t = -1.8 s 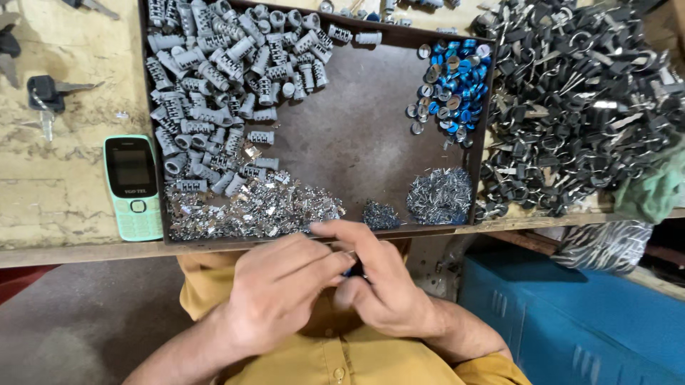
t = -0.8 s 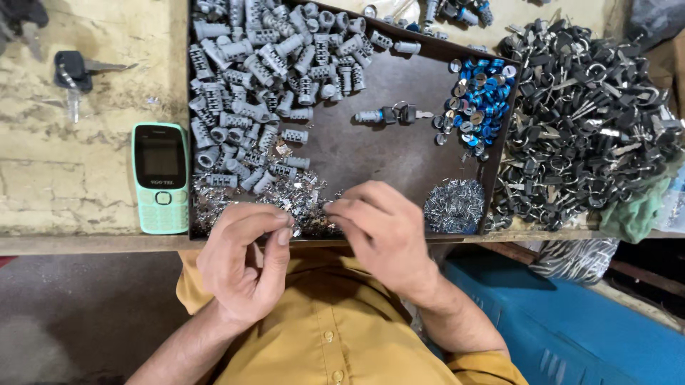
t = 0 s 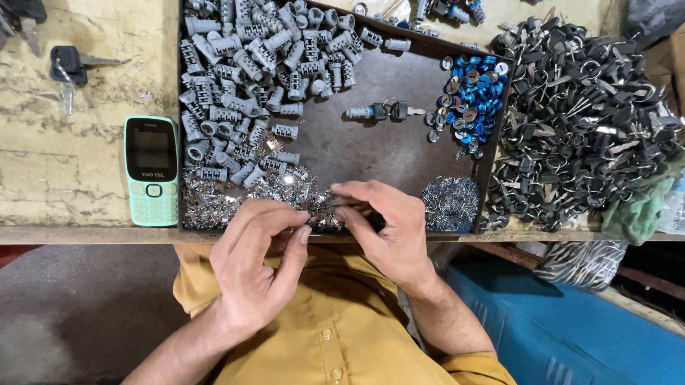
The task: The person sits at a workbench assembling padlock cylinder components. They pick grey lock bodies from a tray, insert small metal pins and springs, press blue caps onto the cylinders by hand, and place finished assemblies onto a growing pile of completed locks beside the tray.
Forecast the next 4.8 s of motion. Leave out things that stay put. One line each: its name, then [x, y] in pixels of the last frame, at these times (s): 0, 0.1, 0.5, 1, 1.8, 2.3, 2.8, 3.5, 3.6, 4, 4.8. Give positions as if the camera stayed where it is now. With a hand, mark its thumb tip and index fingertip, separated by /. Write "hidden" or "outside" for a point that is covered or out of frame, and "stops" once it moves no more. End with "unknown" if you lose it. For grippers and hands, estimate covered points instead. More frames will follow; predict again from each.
tiny metal lock plate: hidden hidden [339, 228] [343, 229] [337, 228] [333, 227] [354, 247] [381, 273] [379, 271] hidden hidden
left hand: [302, 227]/[297, 216] [308, 228]/[303, 216] [335, 237]/[328, 229] [334, 237]/[329, 225] [319, 235]/[318, 214] [327, 233]/[325, 220] [325, 233]/[322, 215] [372, 272]/[370, 270] [369, 271]/[368, 269] [346, 244]/[341, 248] [343, 244]/[335, 246]
right hand: [344, 210]/[339, 188] [349, 208]/[340, 184] [351, 231]/[353, 216] [354, 233]/[355, 218] [367, 228]/[354, 215] [360, 234]/[356, 224] [382, 247]/[382, 230] [379, 270]/[394, 266] [374, 269]/[390, 263] [423, 216]/[407, 206] [425, 183]/[429, 168]

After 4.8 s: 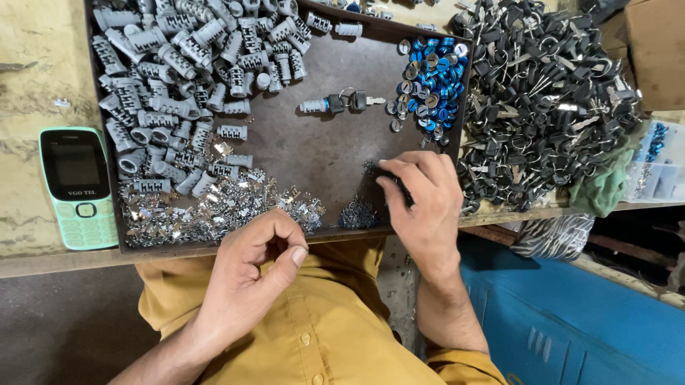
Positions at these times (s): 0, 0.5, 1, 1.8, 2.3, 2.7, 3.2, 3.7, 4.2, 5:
tiny metal lock plate: hidden hidden hidden hidden [327, 246] [327, 250] [327, 245] [334, 247] [339, 248] [348, 249]
left hand: [301, 252]/[293, 254] [298, 254]/[290, 256] [302, 254]/[291, 256] [300, 256]/[290, 259] [320, 245]/[317, 250] [315, 252]/[319, 255] [319, 249]/[319, 252] [329, 246]/[328, 246] [336, 249]/[333, 250] [336, 241]/[338, 250]
right hand: [385, 178]/[388, 162] [368, 180]/[367, 173] [372, 192]/[368, 184] [384, 164]/[387, 157] [334, 251]/[338, 245] [331, 249]/[340, 245] [336, 244]/[337, 235] [425, 205]/[428, 191] [448, 195]/[453, 192] [352, 249]/[364, 245]

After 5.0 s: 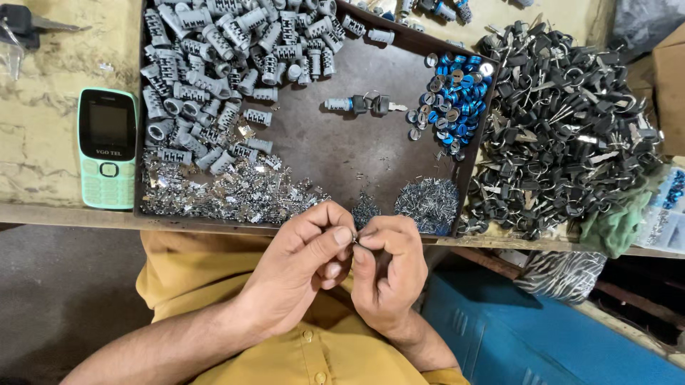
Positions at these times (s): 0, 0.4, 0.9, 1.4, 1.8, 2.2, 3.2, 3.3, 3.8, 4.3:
grey slotted lock cylinder: [259, 144] [259, 144] [259, 144] [259, 144] [252, 131] [317, 217] [317, 241] [321, 239] [319, 227] hidden
tiny metal lock plate: [354, 240] [351, 239] [346, 234] [306, 230] [257, 237] [282, 224] hidden hidden hidden hidden
left hand: [344, 230]/[344, 240] [340, 232]/[343, 240] [340, 234]/[338, 241] [300, 225]/[298, 232] [253, 232]/[249, 241] [273, 223]/[269, 233] [309, 241]/[291, 239] [309, 237]/[296, 238] [312, 233]/[310, 225] [305, 232]/[306, 223]
right hand: [358, 240]/[371, 237] [355, 241]/[368, 237] [344, 241]/[360, 236] [353, 195]/[358, 183] [239, 151]/[227, 128] [298, 222]/[309, 210] [327, 237]/[314, 218] [332, 233]/[318, 215] [319, 239]/[329, 212] [417, 173]/[419, 163]

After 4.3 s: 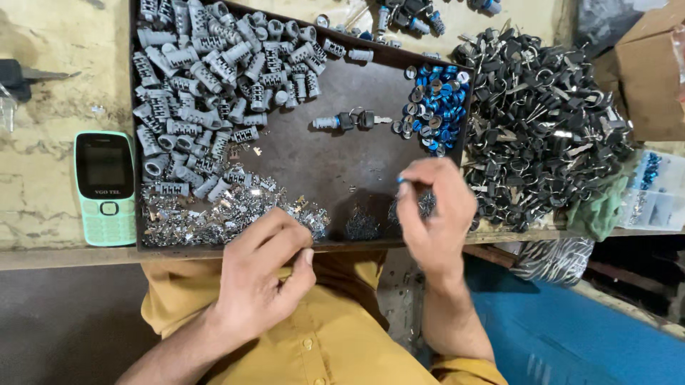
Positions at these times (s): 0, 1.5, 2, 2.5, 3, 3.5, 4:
grey lock cylinder with blue cap: [326, 123] [326, 123] [357, 150] [318, 277] [386, 252] hidden hidden
pair of black-headed keys on a ring: [361, 120] [361, 120] [354, 175] [327, 265] [402, 195] hidden hidden
grey slotted lock cylinder: hidden hidden [281, 229] [310, 258] [389, 173] hidden hidden
small blue cap: [401, 181] hidden [275, 232] [310, 260] [398, 190] hidden hidden
left hand: [307, 253]/[307, 244] [307, 245]/[311, 231] [270, 239]/[276, 226] [282, 268]/[305, 248] [287, 279]/[265, 228] [239, 237]/[233, 232] [248, 236]/[236, 225]
right hand: [407, 185]/[408, 177] [319, 273]/[319, 235] [342, 193]/[350, 170] [329, 264]/[332, 251] [416, 206]/[416, 177] [289, 183]/[247, 152] [288, 172]/[284, 167]

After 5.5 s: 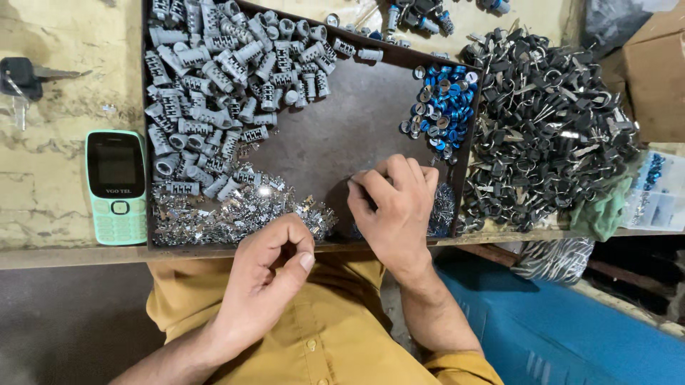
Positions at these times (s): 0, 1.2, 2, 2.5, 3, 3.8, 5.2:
tiny metal lock plate: hidden [350, 264] [344, 252] [354, 252] [350, 254] [344, 258] [281, 258]
left hand: [309, 259]/[299, 261] [340, 265]/[336, 266] [341, 257]/[335, 259] [349, 254]/[346, 253] [363, 249]/[359, 258] [338, 255]/[334, 261] [276, 259]/[270, 265]
right hand: [353, 184]/[358, 180] [363, 265]/[360, 260] [413, 225]/[421, 199] [462, 215]/[467, 212] [384, 256]/[394, 253] [346, 264]/[355, 259] [241, 134]/[229, 115]

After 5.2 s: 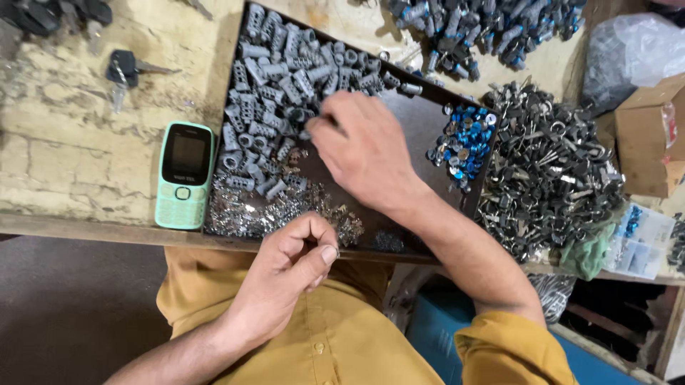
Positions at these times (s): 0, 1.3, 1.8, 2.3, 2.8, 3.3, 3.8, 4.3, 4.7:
grey slotted lock cylinder: [308, 132] [368, 263] [366, 267] [364, 252] [347, 251] [352, 254] [357, 256] [363, 246] [366, 244]
small blue cap: hidden hidden hidden hidden hidden [403, 228] [379, 254] [395, 243] [397, 243]
left hand: [334, 253]/[327, 258] [373, 267]/[358, 264] [366, 271]/[354, 265] [361, 257]/[368, 243] [364, 247]/[362, 242] [376, 261]/[377, 252] [375, 260]/[374, 234] [395, 249]/[394, 235] [394, 247]/[398, 233]
right hand: [314, 140]/[312, 123] [387, 260]/[387, 247] [383, 264]/[383, 251] [381, 256]/[386, 241] [422, 196]/[433, 175] [411, 233]/[410, 216] [384, 286]/[387, 249] [486, 221]/[507, 201] [556, 209]/[573, 197]

